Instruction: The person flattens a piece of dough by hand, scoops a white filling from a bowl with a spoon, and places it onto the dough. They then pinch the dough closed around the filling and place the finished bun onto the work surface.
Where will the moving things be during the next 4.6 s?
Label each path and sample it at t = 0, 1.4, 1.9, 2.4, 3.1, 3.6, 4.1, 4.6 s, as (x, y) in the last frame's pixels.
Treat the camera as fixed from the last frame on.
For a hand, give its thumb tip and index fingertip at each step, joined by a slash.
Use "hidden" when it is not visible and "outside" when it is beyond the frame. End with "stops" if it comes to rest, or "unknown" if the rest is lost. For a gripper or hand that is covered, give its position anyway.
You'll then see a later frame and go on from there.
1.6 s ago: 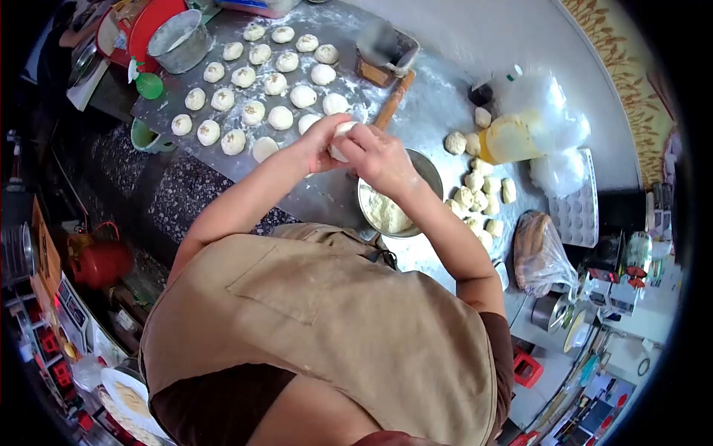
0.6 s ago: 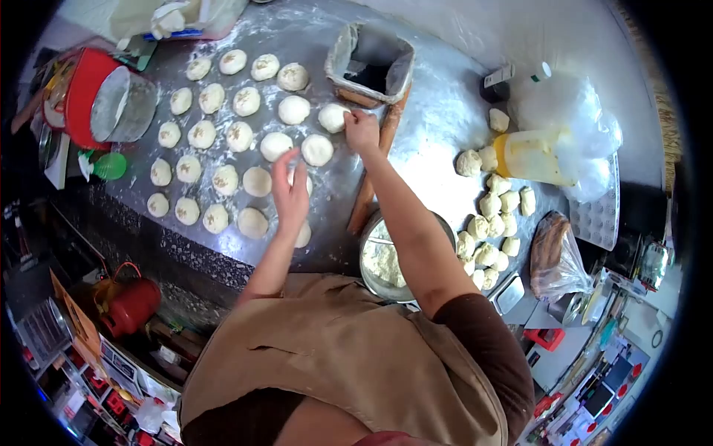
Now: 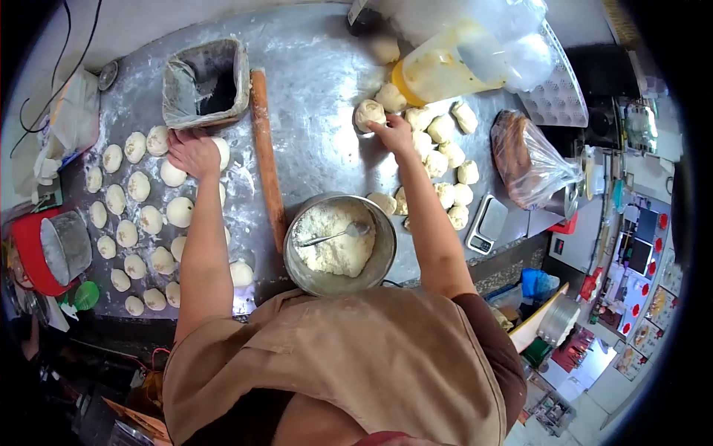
pale piece of dough: (369, 115) (155, 391) (201, 420) (290, 420) (284, 427) (277, 428) (282, 412) (279, 374)
left hand: (197, 130)/(177, 127) (140, 414)/(152, 401) outside/(217, 439) (302, 439)/outside (287, 440)/(269, 442) (275, 441)/outside (287, 429)/(266, 431) (274, 382)/(256, 376)
right hand: (367, 127)/(381, 118) (137, 394)/(145, 391) (201, 427)/(195, 415) (298, 425)/(286, 423) (302, 439)/(285, 440) (289, 438)/(283, 440) (289, 417)/(278, 415) (286, 392)/(275, 385)

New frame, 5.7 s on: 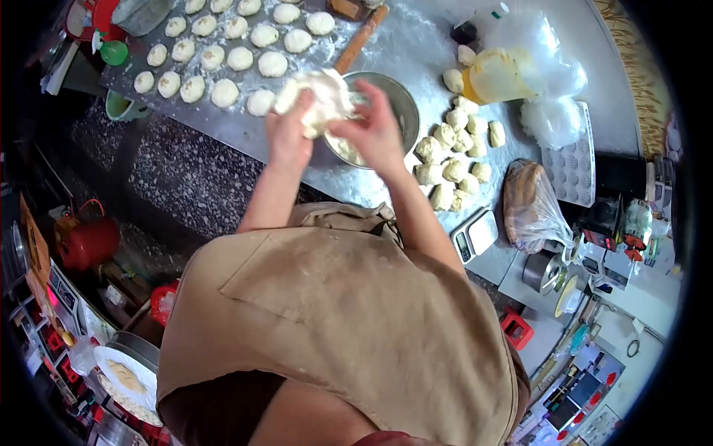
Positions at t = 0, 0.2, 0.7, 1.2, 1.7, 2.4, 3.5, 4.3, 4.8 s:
pale piece of dough: (316, 100) (269, 96) (319, 127) (323, 126) (338, 121) (368, 113) (369, 117) (371, 127) (370, 132)
metal spoon: (343, 144) (343, 144) (385, 131) (372, 153) (402, 137) (387, 127) hidden hidden hidden
left hand: (303, 91)/(300, 81) (261, 89)/(256, 79) (316, 122)/(315, 108) (324, 119)/(324, 107) (322, 102)/(338, 100) (346, 85)/(373, 87) (363, 101)/(372, 100) (376, 120)/(375, 110) (375, 134)/(384, 113)
right hand: (342, 117)/(359, 90) (369, 114)/(377, 96) (381, 125)/(387, 123) (372, 156)/(373, 156) (414, 132)/(406, 135) (385, 161)/(391, 147) (395, 130)/(393, 113) (396, 127)/(399, 122) (395, 136)/(393, 127)

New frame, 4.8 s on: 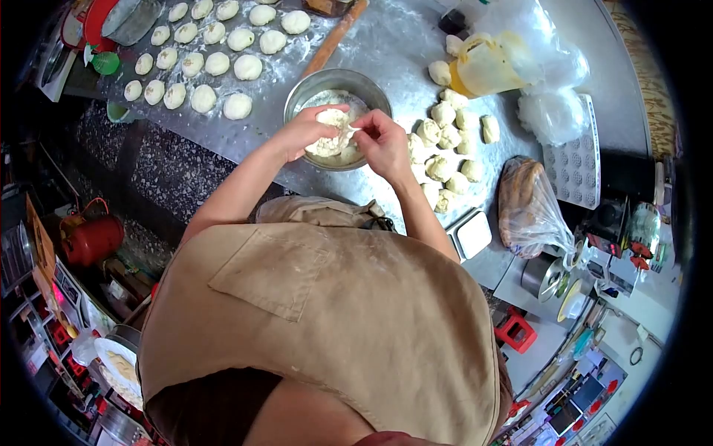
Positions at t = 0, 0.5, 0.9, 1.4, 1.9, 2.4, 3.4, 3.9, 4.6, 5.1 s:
pale piece of dough: (331, 133) (325, 140) (339, 118) (331, 122) (326, 125) (329, 125) (307, 154) (262, 114) (303, 52) (305, 47)
left hand: (336, 134)/(349, 111) (330, 146)/(348, 128) (336, 117)/(340, 101) (327, 125)/(340, 107) (325, 128)/(334, 110) (313, 106)/(315, 82) (319, 127)/(332, 138) (247, 102)/(269, 94) (315, 54)/(313, 41) (304, 49)/(308, 30)
right hand: (357, 135)/(354, 126) (351, 140)/(348, 131) (359, 129)/(364, 120) (349, 129)/(347, 115) (346, 132)/(343, 121) (345, 133)/(345, 121) (322, 160)/(314, 150) (273, 122)/(263, 105) (401, 111)/(395, 106) (426, 75)/(439, 67)

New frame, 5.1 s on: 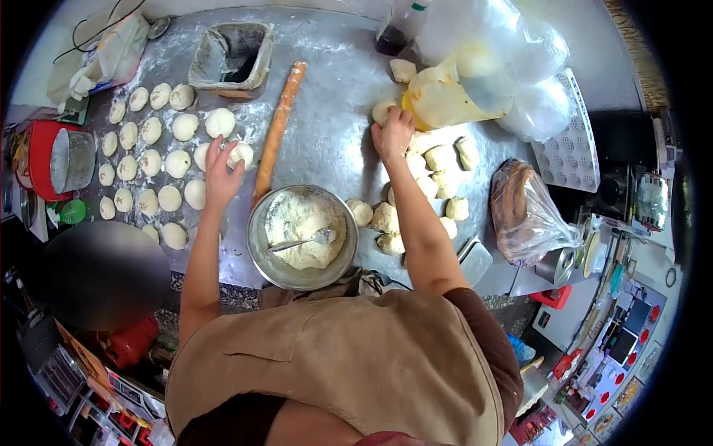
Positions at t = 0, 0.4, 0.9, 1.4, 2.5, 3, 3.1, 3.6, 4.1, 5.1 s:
pale piece of dough: (385, 113) (304, 210) (276, 307) (217, 340) (258, 323) (262, 296) (263, 314) (280, 295) (288, 311) (289, 272)
left hand: (238, 162)/(232, 139) (281, 198)/(309, 175) (246, 332)/(251, 306) (205, 364)/(185, 352) (221, 354)/(199, 321) (262, 303)/(252, 281) (262, 323)/(246, 302) (260, 310)/(249, 284) (294, 317)/(285, 289) (282, 289)/(261, 249)
right hand: (379, 125)/(391, 111) (316, 246)/(318, 220) (304, 265)/(263, 271) (227, 325)/(209, 308) (280, 300)/(281, 285) (282, 302)/(284, 281) (282, 321)/(276, 298) (296, 291)/(291, 273) (296, 321)/(288, 306) (305, 274)/(300, 263)

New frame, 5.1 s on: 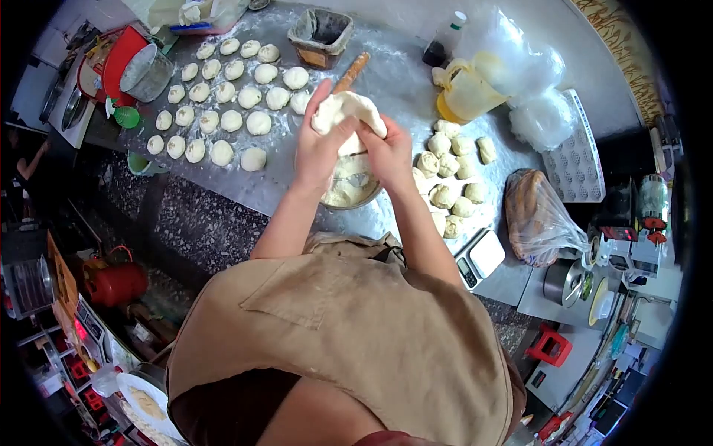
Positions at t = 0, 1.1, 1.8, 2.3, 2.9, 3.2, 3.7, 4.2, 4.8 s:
pale piece of dough: (348, 118) (354, 136) (345, 133) (248, 149) (303, 172) (301, 171) (303, 170) (324, 170) (333, 166)
metal spoon: (349, 178) (349, 178) (349, 178) (349, 178) (330, 173) (312, 166) (320, 184) (351, 161) (336, 170)
left hand: (345, 112)/(337, 90) (365, 143)/(360, 125) (345, 128)/(342, 112) (246, 142)/(242, 135) (296, 164)/(301, 157) (293, 163)/(299, 156) (296, 162)/(301, 157) (299, 148)/(322, 145) (302, 141)/(333, 138)
right hand: (359, 125)/(355, 121) (366, 131)/(368, 117) (364, 143)/(362, 136) (333, 178)/(333, 164) (362, 185)/(361, 181) (345, 182)/(346, 180) (345, 195)/(348, 196) (381, 164)/(373, 169) (363, 201)/(360, 187)

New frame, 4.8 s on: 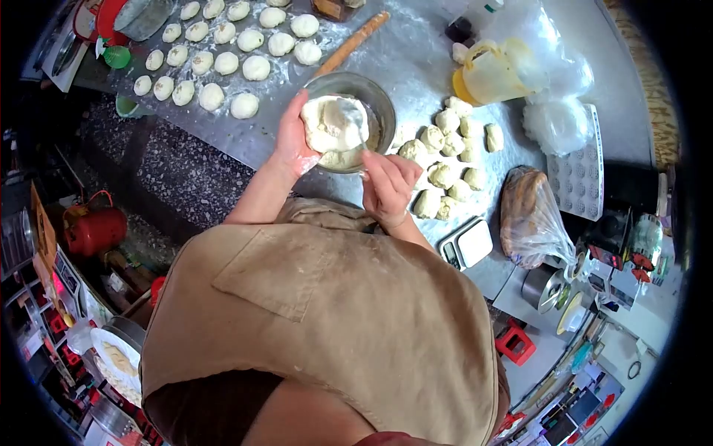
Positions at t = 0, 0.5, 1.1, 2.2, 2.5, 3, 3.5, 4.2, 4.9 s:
pale piece of dough: (334, 124) (326, 134) (335, 144) (343, 129) (342, 132) (341, 129) (336, 133) (328, 149) (282, 116)
left hand: (303, 91)/(338, 94) (321, 113)/(337, 111) (340, 144)/(354, 118) (339, 129)/(352, 107) (335, 133)/(357, 107) (339, 128)/(343, 113) (331, 132)/(349, 98) (328, 116)/(341, 129) (260, 99)/(288, 96)
right hand: (363, 169)/(363, 153) (360, 139)/(355, 125) (361, 147)/(359, 138) (360, 139)/(362, 131) (358, 139)/(357, 127) (357, 140)/(358, 126) (353, 138)/(353, 130) (340, 151)/(336, 143) (306, 141)/(290, 117)

